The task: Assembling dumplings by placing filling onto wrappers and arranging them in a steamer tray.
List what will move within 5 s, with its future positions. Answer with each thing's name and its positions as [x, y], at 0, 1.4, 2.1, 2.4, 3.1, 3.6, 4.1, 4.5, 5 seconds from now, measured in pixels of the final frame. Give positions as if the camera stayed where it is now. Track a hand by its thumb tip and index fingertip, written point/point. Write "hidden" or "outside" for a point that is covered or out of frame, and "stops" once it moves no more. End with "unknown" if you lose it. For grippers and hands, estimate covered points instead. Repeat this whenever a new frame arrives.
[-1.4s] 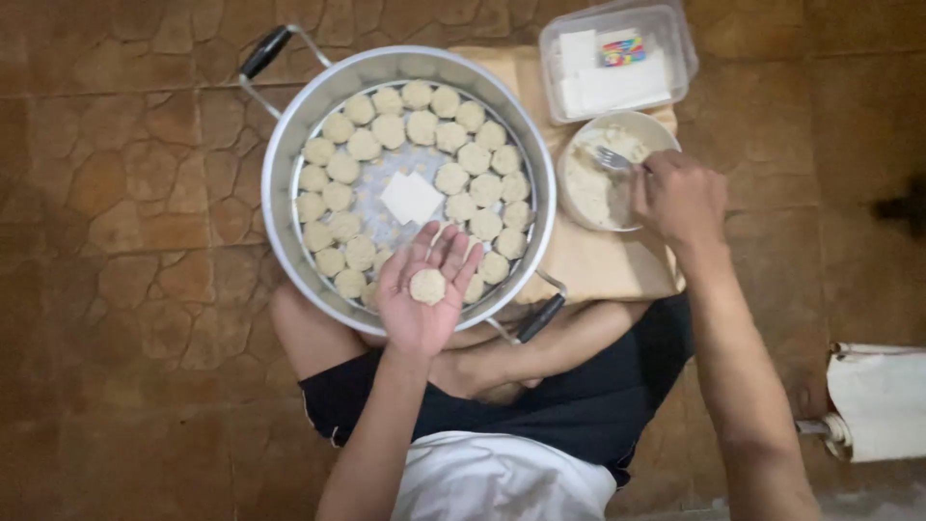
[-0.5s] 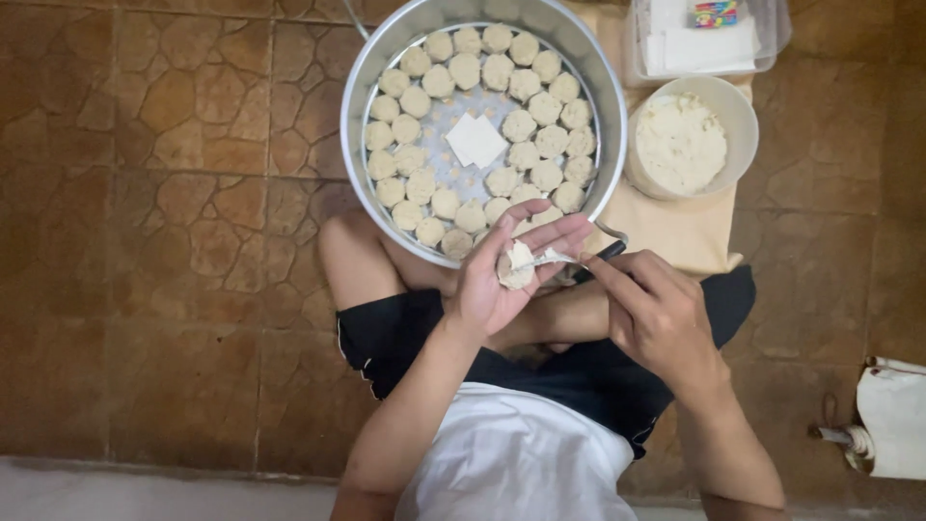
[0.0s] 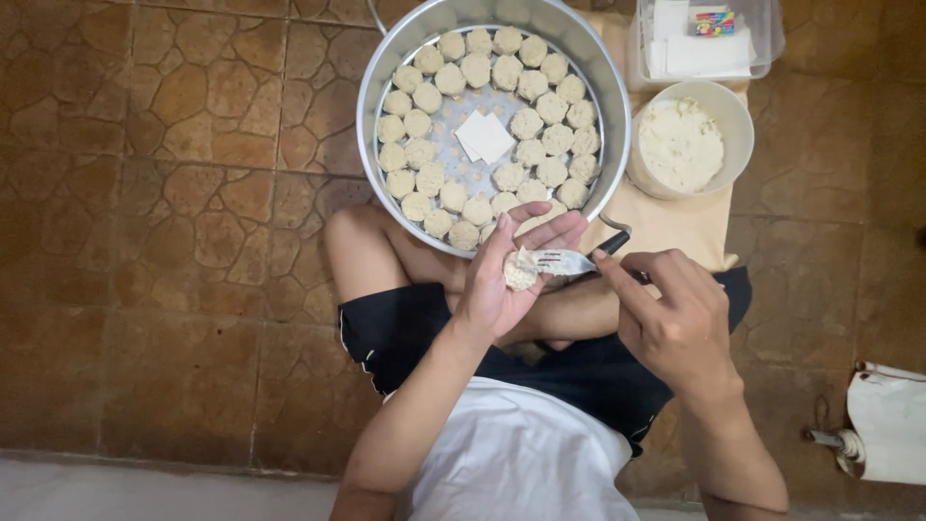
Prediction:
metal fork: [584, 265] [586, 275] [593, 280] [604, 292] [610, 290] [615, 299] [612, 293] [608, 305] [615, 302]
left hand: [503, 216]/[545, 203] [500, 232]/[520, 205] [520, 245]/[527, 209] [477, 236]/[551, 207] [479, 224]/[545, 202] [491, 228]/[534, 211] [525, 238]/[535, 207] [491, 220]/[548, 208] [479, 227]/[549, 208]
right hand: [627, 270]/[602, 264] [635, 288]/[602, 281] [634, 291]/[613, 284] [651, 291]/[624, 284] [652, 292]/[630, 288] [656, 305]/[633, 302] [650, 302]/[629, 303] [648, 311]/[630, 306] [649, 315]/[637, 302]

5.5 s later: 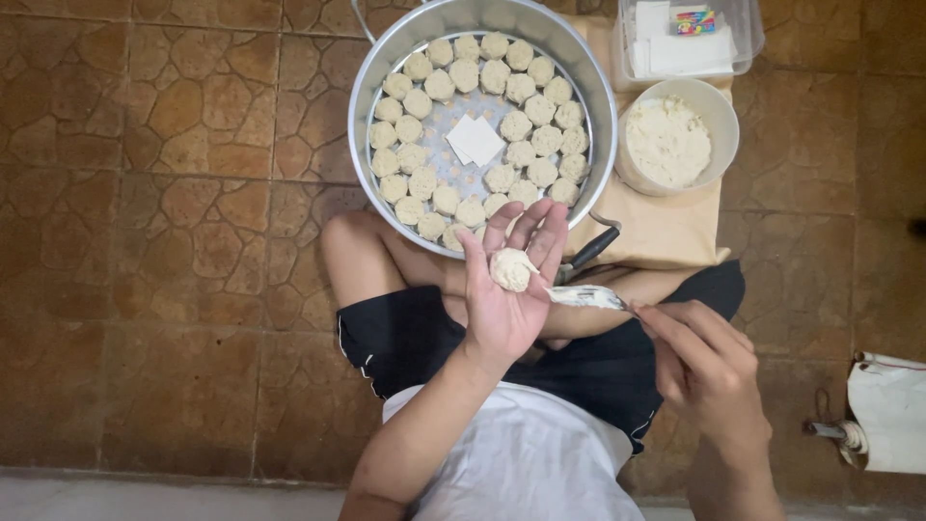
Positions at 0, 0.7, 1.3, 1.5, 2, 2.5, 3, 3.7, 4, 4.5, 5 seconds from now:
metal fork: [618, 302] [588, 309] [587, 305] [597, 299] [605, 301] [589, 292] [611, 302] [611, 305] [606, 306] [611, 298] [621, 304]
round dumpling with pale filling: [509, 269] [526, 278] [530, 281] [526, 283] [521, 283] [521, 287] [521, 285] [513, 283] [517, 280] stops
left hand: [462, 231]/[517, 210] [510, 234]/[537, 225] [513, 233]/[546, 228] [513, 234]/[544, 228] [510, 233]/[538, 228] [521, 239]/[546, 225] [523, 241]/[541, 223] [509, 241]/[526, 219] [514, 239]/[529, 216] [496, 235]/[552, 204] [527, 246]/[534, 214]
right hand: [656, 318]/[641, 309] [646, 319]/[601, 298] [649, 314]/[601, 291] [650, 309]/[612, 292] [662, 313]/[622, 297] [647, 293]/[606, 281] [672, 313]/[626, 295] [676, 311]/[626, 293] [674, 306]/[622, 292] [675, 311]/[628, 288] [676, 322]/[636, 301]

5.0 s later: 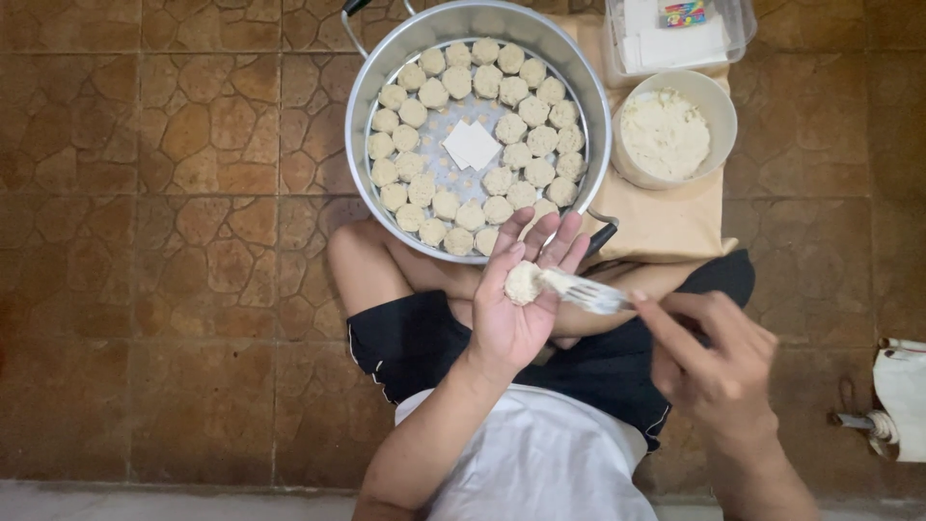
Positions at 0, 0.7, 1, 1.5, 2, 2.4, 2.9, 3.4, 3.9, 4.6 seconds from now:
metal fork: [619, 301] [595, 303] [583, 301] [604, 311] [626, 294] [613, 294] [605, 295] [590, 290] [599, 305] [606, 300]
left hand: [524, 247]/[530, 215] [528, 247]/[537, 228] [526, 247]/[532, 229] [526, 244]/[529, 225] [523, 249]/[531, 225] [521, 250]/[527, 226] [526, 250]/[530, 226] [524, 244]/[527, 224] [495, 250]/[550, 207] [466, 237]/[526, 196]
right hand: [675, 316]/[633, 297] [658, 308]/[611, 295] [652, 304]/[597, 290] [665, 321]/[619, 300] [695, 300]/[647, 287] [684, 302]/[628, 286] [666, 299]/[617, 286] [649, 289]/[602, 275] [667, 310]/[616, 291] [670, 304]/[621, 288]

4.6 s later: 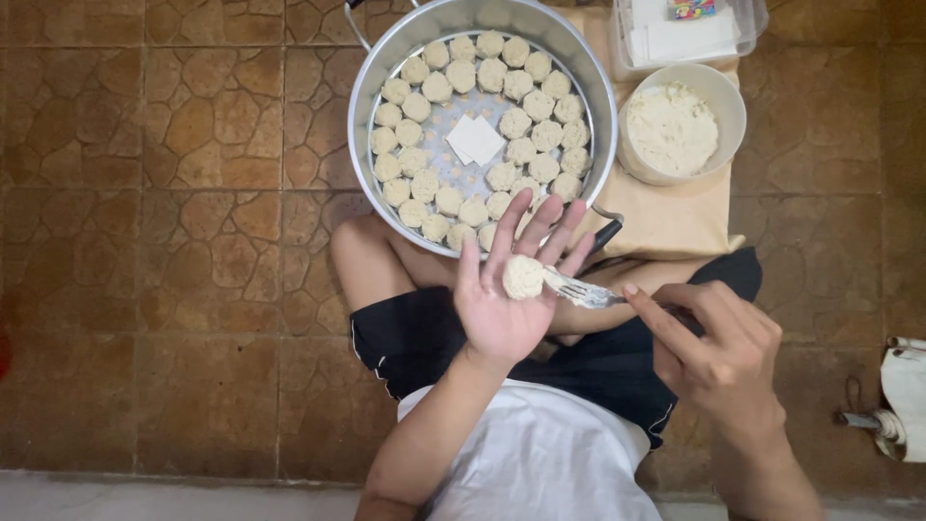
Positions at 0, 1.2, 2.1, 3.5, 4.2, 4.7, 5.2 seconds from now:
metal fork: [609, 298] [586, 301] [612, 294] [704, 157] [668, 130] [669, 129] [671, 122]
round dumpling with pale filling: [522, 276] [527, 280] [518, 272] [509, 255] [495, 214] stops
left hand: [467, 234]/[529, 193] [520, 239]/[528, 214] [492, 230]/[519, 206] [502, 221]/[518, 190] [482, 188]/[501, 163] [478, 186]/[501, 162] [477, 183]/[501, 159]
right hand: [675, 302]/[625, 286] [643, 304]/[596, 287] [652, 302]/[631, 292] [716, 165]/[723, 165] [685, 130]/[682, 144] [685, 129]/[687, 140] [681, 129]/[692, 135]

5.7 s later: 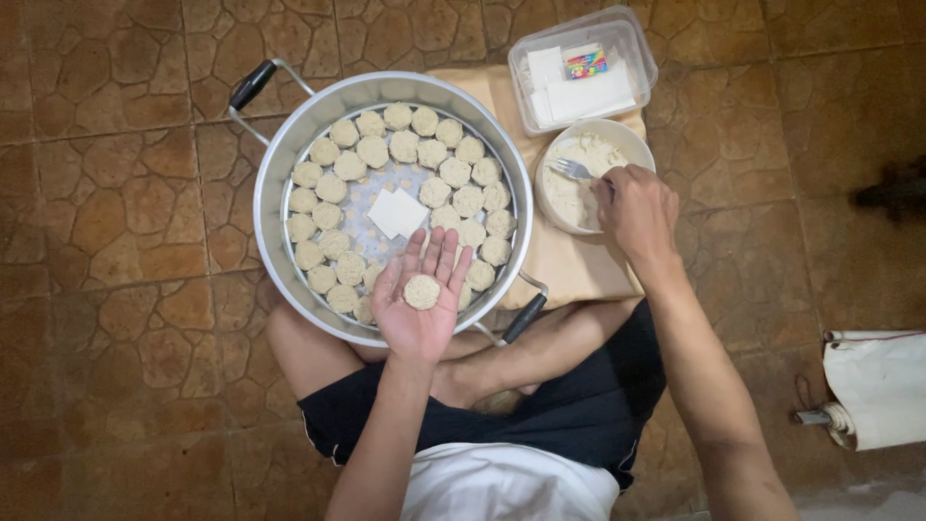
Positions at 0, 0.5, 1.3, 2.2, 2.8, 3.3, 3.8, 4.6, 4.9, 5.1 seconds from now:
metal fork: [586, 175] [590, 175] [532, 292] [507, 363] [503, 392] [511, 389] [518, 382] [523, 389] [523, 401] [529, 407]
round dumpling with pale filling: [421, 291] [421, 291] [436, 313] [432, 363] [432, 366] [426, 383] [428, 385] [430, 390] [431, 382] [430, 379]
left hand: [394, 263]/[420, 232] [389, 261]/[422, 231] [423, 277]/[442, 248] [423, 324]/[430, 289] [421, 325]/[422, 291] [367, 337]/[421, 312] [417, 349]/[422, 309] [408, 350]/[429, 320] [418, 348]/[423, 316] [404, 339]/[423, 318]
right hand: [601, 184]/[608, 188] [602, 183]/[609, 185] [565, 307]/[552, 301] [553, 347]/[520, 351] [555, 393]/[521, 383] [558, 397]/[534, 386] [558, 399]/[549, 397] [581, 403]/[550, 385] [586, 419]/[551, 398] [593, 411]/[553, 404]

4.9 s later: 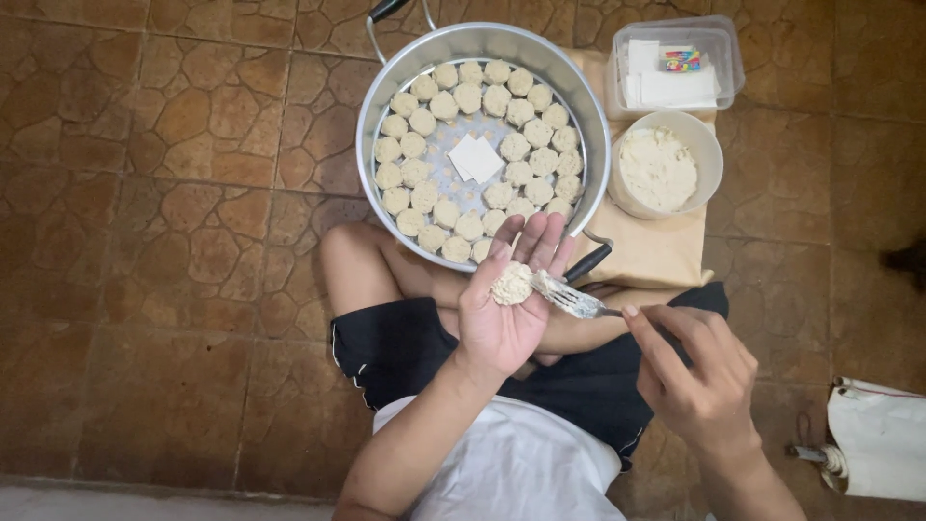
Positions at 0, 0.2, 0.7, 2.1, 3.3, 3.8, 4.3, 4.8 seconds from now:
metal fork: [599, 310] [604, 316] [627, 314] [612, 305] [665, 178] [647, 174] [655, 163] [655, 165]
round dumpling with pale filling: [511, 284] [510, 282] [513, 278] [521, 284] [516, 229] [504, 217] stops
left hand: [507, 250]/[518, 223] [494, 241]/[518, 225] [495, 237]/[525, 222] [511, 241]/[534, 220] [498, 202]/[526, 180] [488, 199]/[513, 177] stops
right hand: [658, 331]/[627, 310] [665, 325]/[628, 314] [685, 324]/[653, 319] [677, 313]/[635, 304] [681, 176]/[683, 191] [669, 173]/[671, 183] [667, 163]/[678, 177] [669, 168]/[680, 179]

